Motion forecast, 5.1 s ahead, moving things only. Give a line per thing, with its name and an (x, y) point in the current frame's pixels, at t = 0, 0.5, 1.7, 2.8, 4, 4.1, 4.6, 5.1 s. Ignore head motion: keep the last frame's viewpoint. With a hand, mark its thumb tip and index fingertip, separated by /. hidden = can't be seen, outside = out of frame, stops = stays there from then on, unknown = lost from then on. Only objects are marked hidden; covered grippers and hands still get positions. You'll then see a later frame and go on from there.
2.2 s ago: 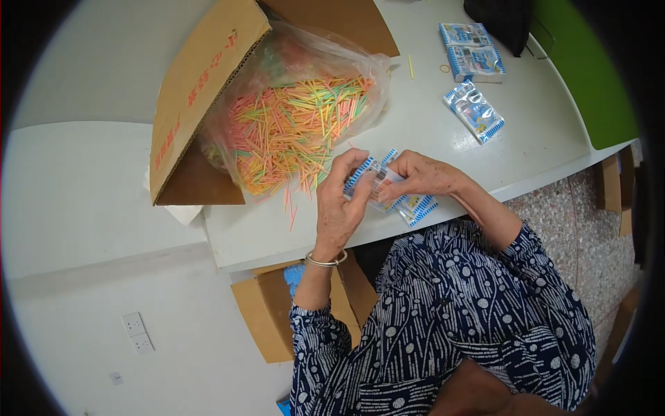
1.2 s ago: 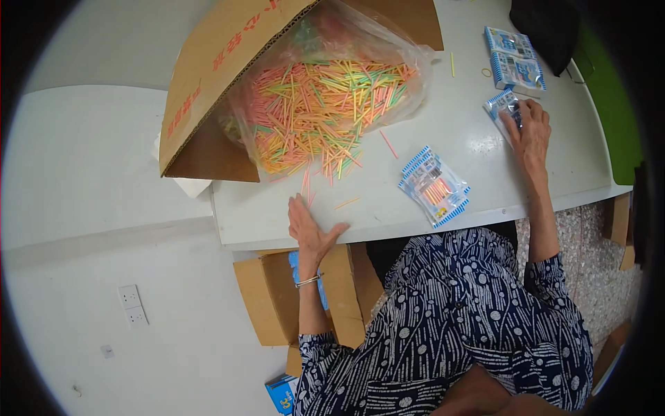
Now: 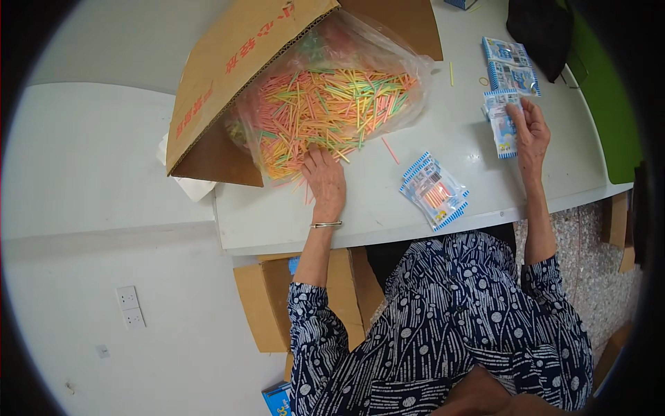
blue and clear plastic pouch: (505, 124) (445, 169) (431, 183) (416, 190) (408, 175) (410, 177) (414, 187) (414, 192)
bunch of colorful sticks: hidden hidden (321, 161) (360, 155) (335, 161) (335, 161) (350, 162) (365, 164)
left hand: (334, 161)/(323, 148) (316, 155)/(309, 145) (331, 153)/(318, 146) (353, 139)/(360, 138) (345, 147)/(348, 147) (332, 141)/(339, 143) unknown
right hand: (513, 108)/(517, 98) (444, 153)/(449, 151) (425, 160)/(429, 161) (407, 174)/(406, 179) (416, 173)/(420, 179) (416, 174)/(422, 182) (419, 177)/(422, 188) (419, 182)/(423, 195)

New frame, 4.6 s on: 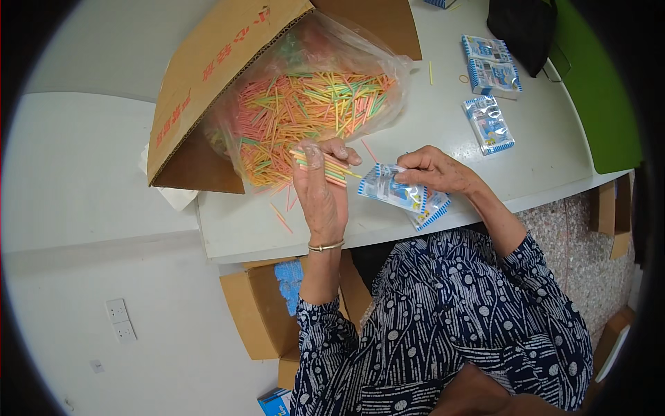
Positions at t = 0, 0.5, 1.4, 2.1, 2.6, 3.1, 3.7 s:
blue and clear plastic pouch: (395, 188) (395, 194) (390, 196) (390, 202) (388, 202) (382, 191) (381, 178)
bunch of colorful sticks: (328, 166) (343, 168) (342, 183) (343, 204) (345, 191) (386, 193) (385, 182)
right hand: (399, 178)/(403, 188) (399, 183)/(404, 195) (398, 184)/(401, 195) (399, 190)/(400, 199) (399, 193)/(397, 199) (399, 181)/(389, 180) (394, 185)/(384, 177)

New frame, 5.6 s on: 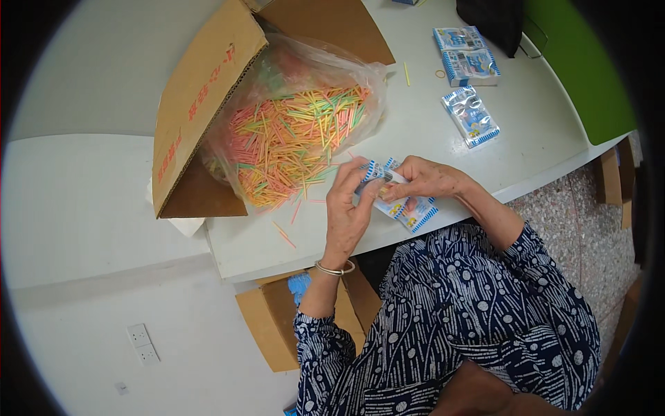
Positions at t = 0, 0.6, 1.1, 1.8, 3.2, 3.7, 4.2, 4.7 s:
blue and clear plastic pouch: (383, 190) (395, 205) stops
blue and clear plastic pouch: (470, 116) (470, 116) (465, 116) (469, 109) (360, 171) (365, 182) (367, 185) (339, 162)
bunch of colorful sticks: (386, 192) (393, 207) stops
bunch of colorful sticks: hidden hidden hidden hidden (292, 168) (302, 165) (315, 165) (344, 163)
left hand: (375, 181)/(373, 170) (363, 196)/(341, 176) (277, 199)/(274, 174) (276, 180)/(270, 171) (288, 158)/(303, 152) (304, 156)/(317, 151) (330, 160)/(344, 156) (320, 162)/(311, 137)
right hand: (386, 199)/(391, 204) (479, 110)/(487, 105) (476, 106)/(485, 100) (486, 101)/(490, 99) (360, 162)/(365, 169) (365, 173)/(367, 180) (364, 176)/(382, 183) (340, 153)/(344, 162)

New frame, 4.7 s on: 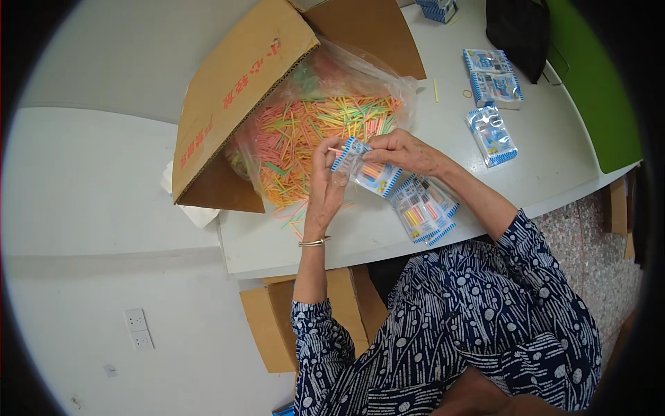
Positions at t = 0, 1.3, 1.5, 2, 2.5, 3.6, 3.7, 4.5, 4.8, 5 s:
blue and clear plastic pouch: (368, 167) (380, 168) (375, 167) (370, 175) (370, 178) (374, 187) (373, 188) (402, 223) stops
bunch of colorful sticks: (371, 170) (384, 171) (378, 169) (374, 177) (375, 180) (378, 189) (377, 189) (401, 226) stops
pair of pink and orange sticks: (296, 232) hidden hidden hidden (302, 167) hidden hidden hidden hidden hidden
left hand: (349, 166)/(341, 140) (319, 201)/(308, 193) (297, 238)/(288, 238) (301, 231)/(296, 224) (306, 166)/(286, 153) (365, 178)/(363, 169) (368, 180)/(365, 171) (353, 212)/(321, 191) (339, 214)/(298, 195) (324, 204)/(288, 188)
right hand: (368, 159)/(370, 168) (380, 177)/(388, 184) (375, 177)/(382, 182) (373, 185)/(377, 190) (373, 187)/(377, 192) (377, 196)/(379, 199) (378, 197)/(381, 200) (489, 130)/(500, 119) (498, 120)/(502, 113) (507, 115)/(511, 111)

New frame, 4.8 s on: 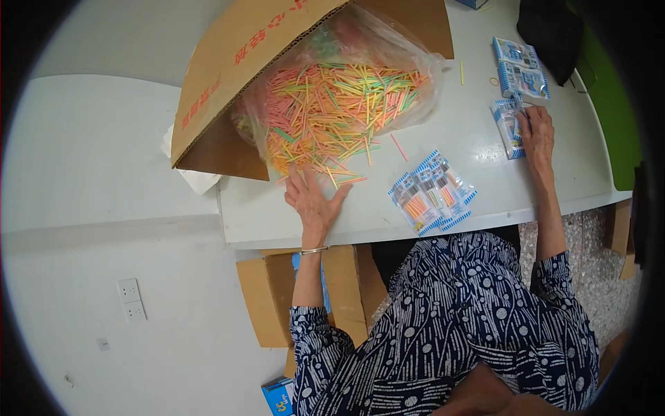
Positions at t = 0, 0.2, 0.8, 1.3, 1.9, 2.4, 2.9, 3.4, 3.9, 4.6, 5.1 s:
blue and clear plastic pouch: (513, 127) (519, 124) (509, 123) (487, 137) (444, 132) (360, 109) (361, 104) (377, 115) (383, 139) (400, 149) (401, 154)
bunch of colorful sticks: hidden hidden hidden hidden (299, 132) (326, 118) (331, 116) (320, 135) (329, 128) (331, 135) (336, 128)
left hand: (348, 188)/(307, 165) (334, 177)/(297, 157) (322, 162)/(307, 140) (315, 160)/(309, 145) (305, 130)/(299, 122) (316, 103)/(325, 102) (330, 105)/(332, 105) (301, 122)/(308, 120) (312, 114)/(322, 114) (310, 119)/(320, 119) (314, 114)/(321, 113)
right hand: (521, 115)/(526, 109) (531, 112)/(536, 108) (508, 124)/(514, 108) (485, 137)/(482, 126) (441, 131)/(435, 130) (360, 102)/(350, 100) (355, 99)/(349, 97) (375, 118)/(372, 114) (383, 145)/(379, 143) (393, 136)/(399, 143) (397, 145)/(399, 161)

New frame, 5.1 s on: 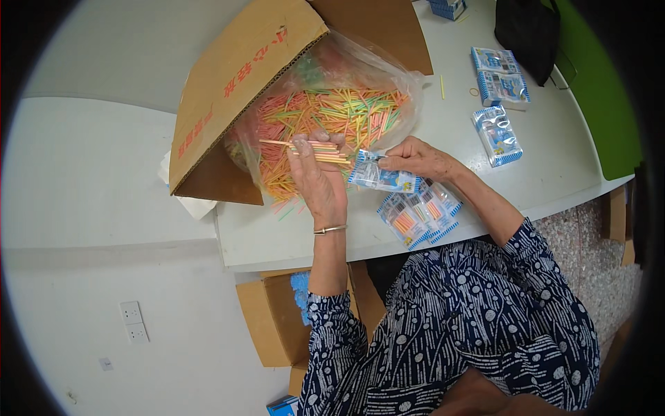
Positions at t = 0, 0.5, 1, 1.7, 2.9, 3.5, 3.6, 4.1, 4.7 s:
blue and clear plastic pouch: (384, 174) (386, 176) (387, 180) (378, 171) (372, 168) (396, 221) stops
blue and clear plastic pouch: (497, 135) (497, 135) (497, 135) (497, 135) (497, 135) (497, 135) (497, 135) (498, 132) (488, 146)
bunch of colorful sticks: (322, 153) (332, 161) (339, 166) (349, 160) (376, 171) (398, 225) stops
left hand: (300, 141)/(307, 139) (321, 151)/(327, 147) (329, 159)/(335, 154) (353, 156)/(352, 143) (371, 152)/(357, 134) (391, 213)/(383, 196) (396, 216)/(386, 197) (345, 210)/(328, 180) (330, 172)/(329, 152)
right hand: (382, 165)/(385, 180) (384, 165)/(383, 181) (385, 172)/(383, 186) (378, 162)/(370, 173) (377, 176)/(375, 180) (491, 133)/(504, 115) (495, 135)/(507, 121) (506, 119)/(510, 117) (501, 121)/(515, 100)

